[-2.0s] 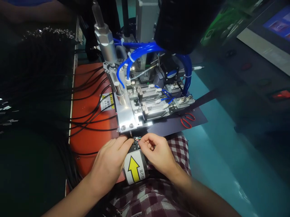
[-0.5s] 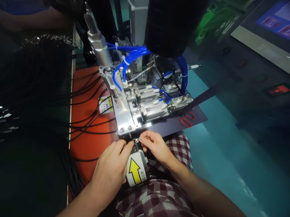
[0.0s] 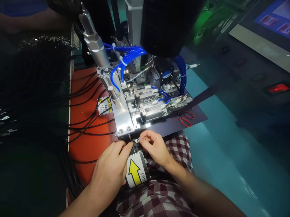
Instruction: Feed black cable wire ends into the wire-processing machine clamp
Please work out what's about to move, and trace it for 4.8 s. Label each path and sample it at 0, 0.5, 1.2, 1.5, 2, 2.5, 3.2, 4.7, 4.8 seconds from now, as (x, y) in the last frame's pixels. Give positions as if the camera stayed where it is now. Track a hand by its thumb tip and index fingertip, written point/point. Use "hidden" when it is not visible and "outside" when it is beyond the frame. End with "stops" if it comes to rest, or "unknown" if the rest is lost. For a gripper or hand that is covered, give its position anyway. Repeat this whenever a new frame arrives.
black cable with stripped wire ends: (131, 143) (131, 144) (130, 144) (131, 144) (131, 144) (129, 145) (117, 150) (101, 141) (101, 141)
left hand: (126, 154)/(132, 144) (126, 154)/(132, 144) (126, 153)/(135, 142) (125, 153)/(135, 143) (126, 152)/(133, 144) (123, 153)/(131, 146) (107, 173)/(112, 152) (109, 169)/(111, 174) (111, 170)/(113, 173)
right hand: (140, 140)/(141, 142) (138, 137)/(140, 142) (138, 137)/(140, 142) (138, 138)/(141, 142) (138, 137)/(141, 143) (138, 137)/(140, 143) (148, 133)/(143, 141) (147, 156)/(141, 152) (142, 158)/(141, 155)

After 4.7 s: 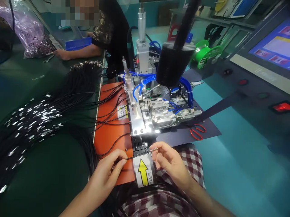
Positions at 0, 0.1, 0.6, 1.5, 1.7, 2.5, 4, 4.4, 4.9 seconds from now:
black cable with stripped wire ends: (135, 156) (135, 157) (144, 154) (141, 152) stops
left hand: (125, 160)/(126, 165) (127, 161)/(127, 165) (149, 155)/(152, 161) (145, 153)/(147, 155) (145, 152)/(147, 154) (144, 152)/(145, 154) (144, 150)/(142, 155) stops
right hand: (156, 153)/(151, 151) (152, 154)/(151, 153) (158, 150)/(155, 153) (154, 146)/(153, 153) (151, 147)/(152, 153) (149, 149)/(153, 150) (147, 153)/(149, 160) (146, 151)/(146, 156) (143, 156)/(146, 165)

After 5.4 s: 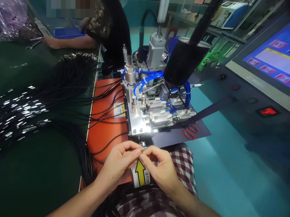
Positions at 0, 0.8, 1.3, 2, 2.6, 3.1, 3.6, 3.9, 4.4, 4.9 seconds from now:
black cable with stripped wire ends: (138, 151) (141, 158) (139, 153) (139, 153) (139, 151) (140, 152) (140, 153) (140, 152) (139, 148) (140, 145)
left hand: (145, 148)/(143, 153) (148, 158)/(145, 162) (145, 151)/(143, 155) (146, 152)/(143, 156) (145, 150)/(142, 155) (144, 150)/(142, 155) (146, 152)/(143, 156) (146, 152)/(144, 154) (139, 150)/(140, 150) (135, 150)/(144, 146)
right hand: (142, 154)/(143, 162) (146, 152)/(149, 157) (144, 155)/(147, 160) (144, 152)/(147, 155) (144, 150)/(147, 154) (146, 149)/(147, 153) (146, 152)/(148, 157) (146, 149)/(149, 156) (148, 144)/(151, 149) (147, 141)/(150, 146)

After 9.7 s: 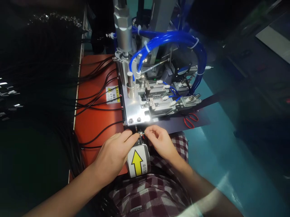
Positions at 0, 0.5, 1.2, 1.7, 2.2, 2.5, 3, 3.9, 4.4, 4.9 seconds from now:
black cable with stripped wire ends: (136, 136) (135, 136) (135, 136) (135, 136) (135, 135) (135, 135) (135, 134) (122, 138) (112, 128) (112, 128)
left hand: (131, 141)/(139, 136) (130, 141)/(138, 138) (131, 141)/(138, 136) (128, 141)/(137, 136) (129, 141)/(137, 136) (127, 142)/(135, 136) (130, 144)/(140, 136) (109, 159)/(115, 141) (111, 158)/(115, 140) (65, 183)/(78, 190)
right hand: (146, 131)/(146, 134) (143, 132)/(142, 135) (143, 138)/(145, 143) (147, 130)/(147, 136) (143, 130)/(146, 135) (144, 129)/(146, 135) (143, 128)/(145, 135) (144, 129)/(144, 136) (156, 131)/(153, 138) (162, 134)/(160, 141)

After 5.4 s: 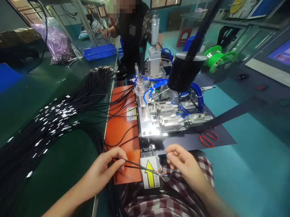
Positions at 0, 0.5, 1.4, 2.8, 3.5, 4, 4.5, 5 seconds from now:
black cable with stripped wire ends: (138, 165) (141, 163) (154, 148) (151, 150) stops
black cable with stripped wire ends: (138, 168) (139, 165) (143, 188) stops
left hand: (123, 157)/(125, 161) (131, 162)/(124, 169) (156, 150)/(158, 154) (159, 152)/(153, 155) (156, 151)/(155, 153) (155, 149)/(152, 154) (156, 148)/(154, 152) (154, 147)/(152, 152)
right hand: (167, 153)/(166, 154) (155, 187)/(155, 175) (161, 167)/(161, 172) (160, 149)/(162, 150) (156, 153)/(157, 159) (159, 147)/(158, 150) (157, 149)/(158, 153) (156, 153)/(156, 157)

